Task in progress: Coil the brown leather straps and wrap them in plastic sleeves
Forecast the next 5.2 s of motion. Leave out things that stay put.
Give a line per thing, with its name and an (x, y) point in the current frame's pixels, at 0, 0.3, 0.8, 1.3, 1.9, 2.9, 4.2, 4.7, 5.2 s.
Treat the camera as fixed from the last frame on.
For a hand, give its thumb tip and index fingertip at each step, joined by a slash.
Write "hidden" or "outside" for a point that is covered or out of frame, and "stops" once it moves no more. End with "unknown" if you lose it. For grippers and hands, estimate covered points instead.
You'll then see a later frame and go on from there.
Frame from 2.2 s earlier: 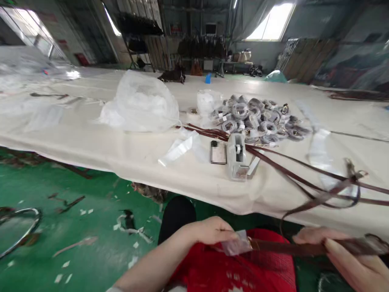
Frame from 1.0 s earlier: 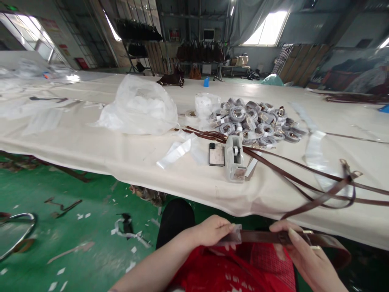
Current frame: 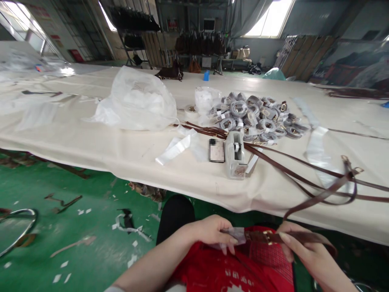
brown leather strap: (301, 237) (306, 236) (298, 235) (286, 234) (274, 230) (277, 229) (267, 219) (328, 204) (348, 209)
clear plastic sleeve: (232, 238) (231, 237) (234, 241) (234, 235) (233, 230) (241, 231) (253, 229) (320, 213) (335, 218)
left hand: (239, 245)/(235, 247) (235, 238)/(236, 246) (240, 245)/(242, 250) (241, 245)/(244, 243) (239, 235)/(242, 233) (249, 227)/(243, 244) (300, 200)/(285, 221) outside/(382, 177) unknown
right hand: (280, 231)/(283, 248) (283, 229)/(286, 248) (270, 231)/(272, 244) (255, 231)/(256, 241) (277, 217)/(269, 225) (261, 218)/(252, 214) (327, 164)/(305, 154) outside/(365, 100) outside/(367, 97)

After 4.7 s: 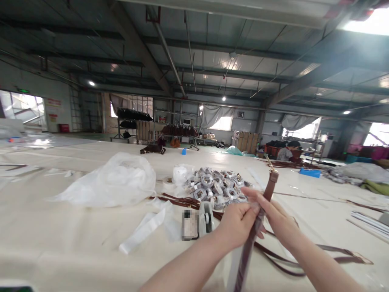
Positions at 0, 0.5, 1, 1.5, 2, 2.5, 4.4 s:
brown leather strap: (246, 255) (246, 253) (219, 288) outside outside outside outside
clear plastic sleeve: (243, 264) (243, 262) outside outside outside outside outside
left hand: (261, 206)/(263, 230) (260, 195)/(263, 215) (229, 239)/(233, 247) outside (120, 285)/(134, 286) outside outside
right hand: (260, 191)/(247, 188) (258, 189)/(240, 190) (223, 268)/(213, 263) outside unknown

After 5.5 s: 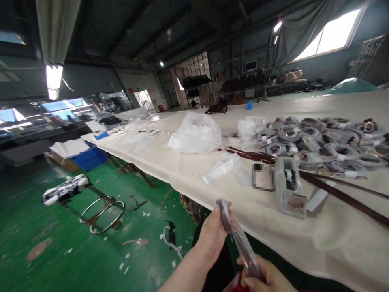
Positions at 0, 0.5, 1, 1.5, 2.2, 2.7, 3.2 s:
brown leather strap: (234, 230) (245, 244) (248, 269) (262, 269) (252, 246) outside outside
clear plastic sleeve: (234, 230) (245, 244) (248, 269) (262, 269) (252, 246) outside outside
left hand: (217, 204)/(231, 205) (261, 265)/(244, 245) (246, 238)/(257, 285) (245, 230)/(266, 262) (244, 223)/(244, 223) (275, 275)/(275, 259) outside/(283, 283)
right hand: (242, 280)/(237, 269) (270, 259)/(272, 267) (263, 255)/(259, 269) (265, 256)/(266, 266) (260, 262)/(257, 259) outside outside

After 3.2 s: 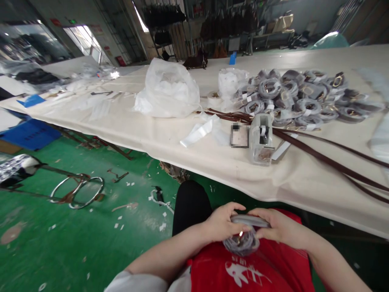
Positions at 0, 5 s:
brown leather strap: (242, 236) (250, 221)
clear plastic sleeve: (242, 236) (250, 223)
left hand: (250, 232)/(246, 211) (250, 195)/(255, 205)

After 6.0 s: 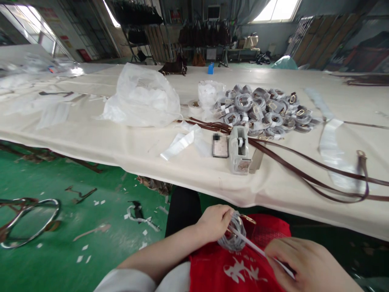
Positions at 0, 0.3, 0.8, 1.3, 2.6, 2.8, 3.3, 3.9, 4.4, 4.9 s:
brown leather strap: (233, 235) (234, 236) (236, 241) (235, 241) (239, 241) (240, 242) (239, 241) (242, 241) (243, 241) (231, 232)
clear plastic sleeve: (233, 237) (234, 238) (236, 243) (234, 243) (239, 243) (240, 244) (239, 242) (242, 242) (243, 242) (231, 234)
white paper strip: (255, 247) (239, 231) (241, 212) (238, 210) (236, 214) (237, 216) (239, 216) (238, 221) (240, 222) (233, 221)
left hand: (232, 211)/(236, 216) (235, 212)/(241, 219) (237, 217)/(233, 231) (234, 217)/(232, 230) (235, 225)/(234, 212) (237, 228)/(234, 214) (238, 230)/(236, 237) (240, 238)/(238, 240) (242, 243)/(242, 246) (235, 223)/(242, 218)
right hand: (270, 256)/(272, 268) (251, 228)/(249, 236) (244, 195)/(236, 202) (235, 208)/(236, 215) (235, 221)/(242, 226) (235, 224)/(241, 226) (237, 221)/(241, 225) (240, 227)/(242, 223) (244, 227)/(240, 221) (243, 223)/(232, 223)

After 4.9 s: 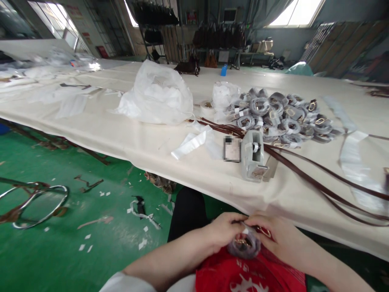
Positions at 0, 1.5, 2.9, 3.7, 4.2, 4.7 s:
brown leather strap: (244, 243) (239, 230) (237, 208) (239, 211) (239, 208) (243, 207)
clear plastic sleeve: (244, 244) (238, 231) (238, 209) (239, 212) (239, 208) (243, 207)
white paper strip: (246, 230) (241, 217) (231, 209) (241, 206) (238, 201) (238, 199)
piece of clear tape: hidden hidden (259, 174) (245, 215) (244, 213) (243, 213)
left hand: (249, 234)/(256, 229) (248, 210)/(250, 210) (232, 201)/(235, 199) (243, 199)/(239, 193) (249, 205)/(240, 194) (247, 202)/(242, 191)
right hand: (257, 234)/(245, 233) (245, 225)/(237, 215) (260, 178)/(258, 185) (249, 215)/(249, 228) (243, 212)/(243, 224) (246, 217)/(238, 218)

